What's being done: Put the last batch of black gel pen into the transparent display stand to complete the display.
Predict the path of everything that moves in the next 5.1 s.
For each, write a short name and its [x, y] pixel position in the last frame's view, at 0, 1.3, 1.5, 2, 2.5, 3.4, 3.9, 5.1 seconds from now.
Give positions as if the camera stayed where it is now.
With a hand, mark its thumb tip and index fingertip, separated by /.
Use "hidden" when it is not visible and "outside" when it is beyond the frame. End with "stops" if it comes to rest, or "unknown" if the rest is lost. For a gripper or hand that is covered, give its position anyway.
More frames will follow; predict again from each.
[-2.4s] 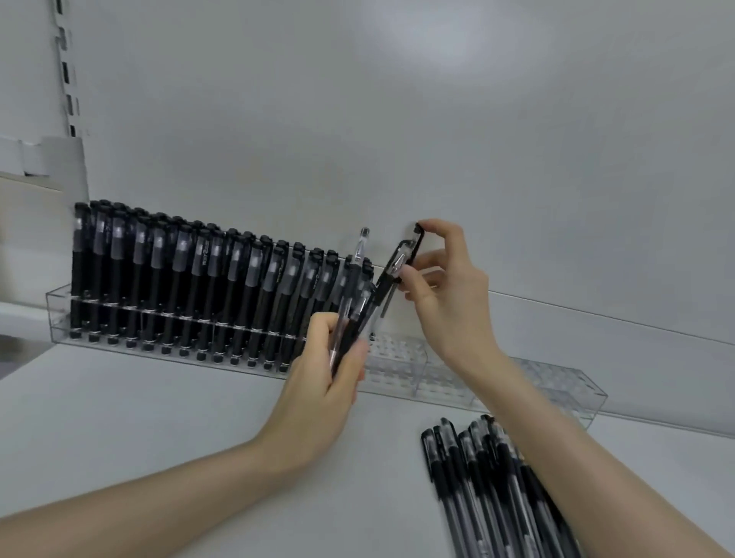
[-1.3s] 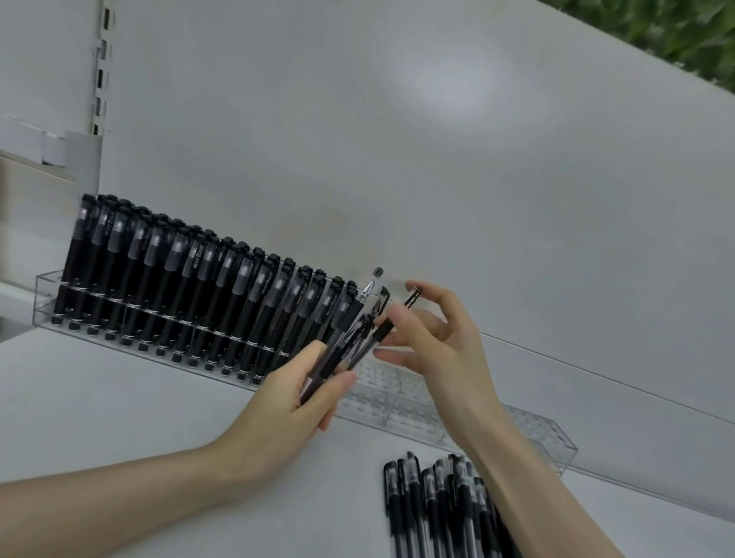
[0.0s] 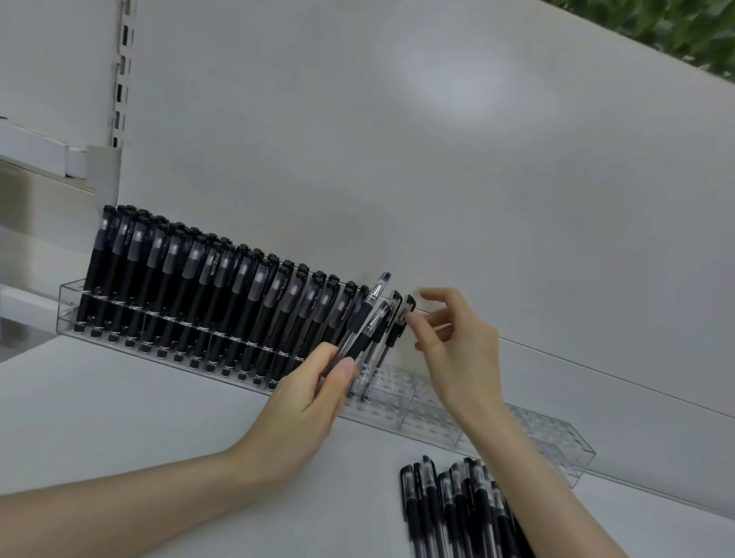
black gel pen: [358, 322] [421, 321] [410, 341] [399, 348] stops
black gel pen: [350, 357] [361, 343] [359, 345] [372, 350] [420, 348] [418, 351] stops
left hand: [351, 355]/[346, 378] [347, 352]/[354, 375] [343, 353]/[352, 376] [360, 371]/[360, 370] [383, 402]/[393, 391] [377, 438]/[384, 390] [376, 440]/[384, 389] [455, 523]/[414, 484]
right hand: [408, 311]/[413, 296] [434, 305]/[449, 273] [422, 323]/[429, 293] [405, 326]/[409, 317] [432, 326]/[458, 296] [433, 332]/[436, 305] [414, 333]/[421, 294] [486, 495]/[466, 472]

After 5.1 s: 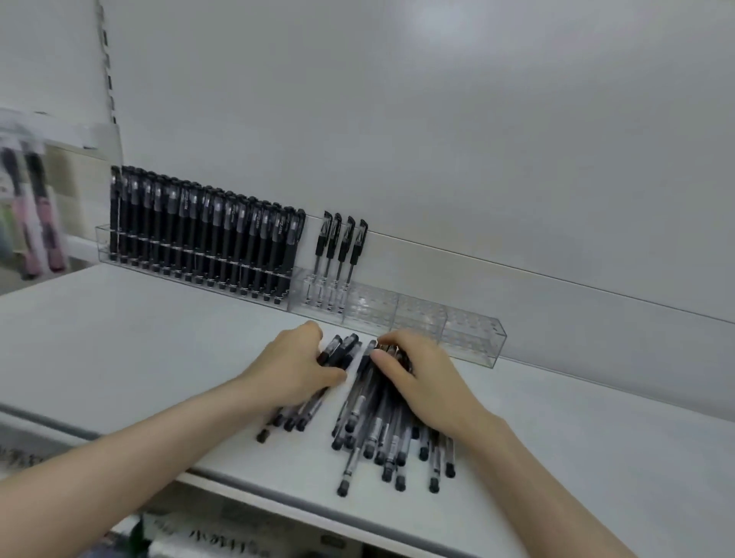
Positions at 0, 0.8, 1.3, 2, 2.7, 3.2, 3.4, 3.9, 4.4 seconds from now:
black gel pen: hidden [362, 298] [382, 232] [362, 269] stops
black gel pen: hidden hidden hidden hidden [347, 281] [393, 242] [388, 241] [376, 261] [375, 271]
black gel pen: hidden [327, 296] [301, 271] [301, 282] [310, 284] [308, 282] [310, 283] [314, 278] [324, 280]
left hand: [352, 368]/[325, 344] [361, 289]/[367, 302] [325, 253]/[334, 269] [321, 271]/[331, 287] [333, 280]/[342, 298] [323, 277]/[332, 293] [326, 274]/[330, 293] [323, 277]/[332, 290] [333, 280]/[344, 283]
right hand: [372, 346]/[373, 340] [380, 264]/[398, 249] [388, 214]/[403, 184] [366, 245]/[369, 222] [355, 251]/[364, 231] [397, 220]/[418, 195] [392, 220]/[407, 193] [382, 236]/[383, 215] [352, 247]/[362, 235]

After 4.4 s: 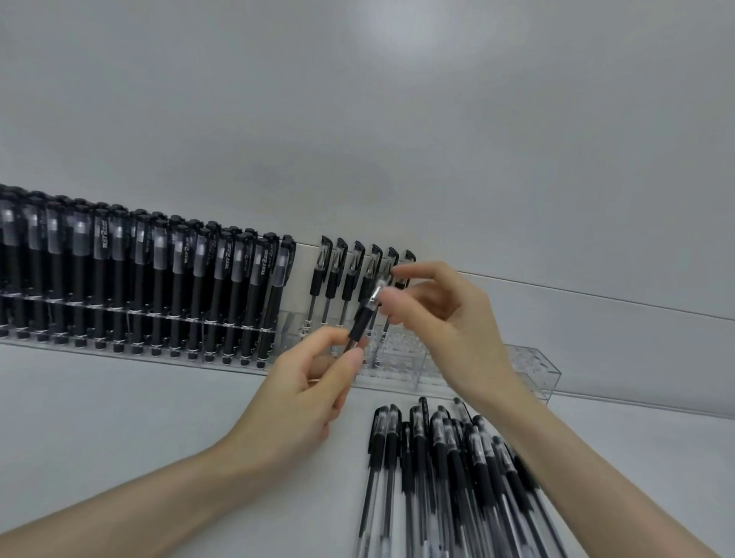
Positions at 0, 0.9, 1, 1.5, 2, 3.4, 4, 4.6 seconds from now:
black gel pen: [349, 346] [432, 277] [430, 276] [412, 298] [409, 311] stops
left hand: [357, 341]/[372, 342] [374, 384]/[372, 345] [370, 385]/[370, 349] [372, 384]/[374, 342] [367, 387]/[364, 353] [436, 474]/[416, 479] [437, 463]/[427, 462] [398, 299]/[397, 309]
right hand: [382, 292]/[390, 271] [450, 251]/[469, 213] [446, 251]/[464, 212] [428, 274]/[426, 239] [426, 288]/[421, 253] [463, 444]/[441, 416] [487, 433]/[458, 394] [475, 256]/[505, 218]

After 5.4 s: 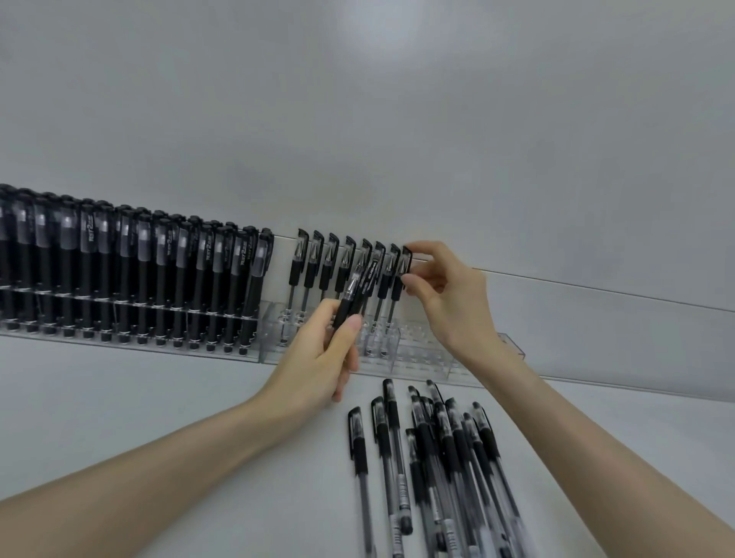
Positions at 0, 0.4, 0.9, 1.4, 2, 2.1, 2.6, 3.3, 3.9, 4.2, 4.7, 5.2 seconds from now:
black gel pen: [353, 313] [358, 313] [393, 310] [429, 273] [412, 304] stops
black gel pen: [333, 333] [338, 332] [353, 338] [347, 321] [356, 319] [360, 321] [382, 327] [442, 275] [428, 295] [424, 306] stops
left hand: [359, 311]/[365, 320] [363, 318]/[370, 325] [383, 325]/[387, 336] [363, 311]/[379, 322] [365, 312]/[383, 314] [360, 313]/[382, 317] [399, 360]/[384, 342] [394, 365]/[398, 323] [393, 360]/[400, 322] [393, 360]/[399, 322] [434, 409]/[399, 376] [450, 449]/[399, 429]
right hand: [404, 274]/[403, 248] [413, 276]/[414, 247] [408, 284]/[423, 250] [441, 252]/[461, 220] [424, 278]/[425, 251] [424, 272]/[434, 246] [393, 301]/[403, 254] [453, 258]/[473, 219] [445, 274]/[444, 242] [442, 285]/[437, 252] [448, 369]/[441, 363] [444, 421]/[423, 397]

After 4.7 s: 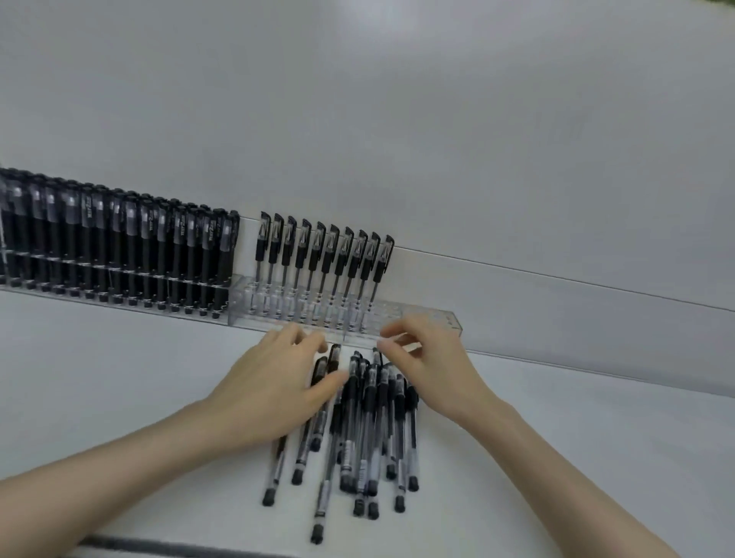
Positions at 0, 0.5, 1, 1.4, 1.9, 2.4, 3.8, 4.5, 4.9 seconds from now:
black gel pen: hidden hidden hidden [382, 297] [408, 251] [405, 256] [391, 275] [386, 283] [386, 283]
black gel pen: hidden hidden hidden hidden hidden hidden [337, 296] [347, 300] [366, 292]
black gel pen: hidden hidden hidden hidden hidden hidden [324, 298] [329, 303] [335, 309]
left hand: [353, 363]/[337, 339] [368, 397]/[329, 381] [357, 361]/[357, 364] [372, 291]/[372, 298] [342, 279]/[341, 286] [338, 286]/[342, 299] [340, 286]/[352, 296] [348, 292]/[356, 307] [358, 300]/[358, 311]
right hand: [378, 334]/[376, 331] [370, 377]/[361, 360] [383, 349]/[377, 318] [400, 263]/[405, 238] [427, 225]/[433, 190] [424, 235]/[427, 203] [405, 254]/[399, 229] [381, 261]/[388, 245] [373, 277]/[391, 253]

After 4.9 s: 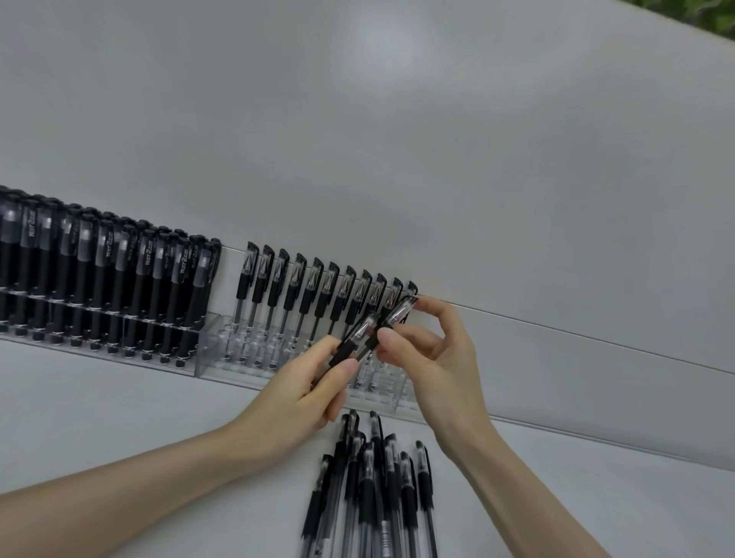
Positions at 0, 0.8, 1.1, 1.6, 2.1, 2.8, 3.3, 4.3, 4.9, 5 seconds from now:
black gel pen: [369, 347] [448, 305] [424, 315] [411, 329] [406, 339] stops
black gel pen: [330, 367] [334, 353] [334, 354] [335, 354] [334, 356] [404, 339] [439, 319] [421, 344] [434, 348] [434, 348]
left hand: [359, 358]/[357, 370] [340, 347]/[348, 359] [341, 346]/[350, 356] [340, 348]/[350, 350] [338, 349]/[352, 345] [361, 372]/[369, 370] [366, 395]/[373, 357] [362, 390]/[374, 360] [396, 464]/[360, 419] [395, 497]/[352, 428]
right hand: [379, 329]/[401, 301] [460, 292]/[491, 253] [434, 300]/[450, 261] [427, 311]/[430, 277] [419, 311]/[432, 280] [418, 310]/[440, 277] [453, 293]/[470, 264] [434, 317]/[434, 291] [411, 419]/[405, 409] [398, 454]/[389, 425]

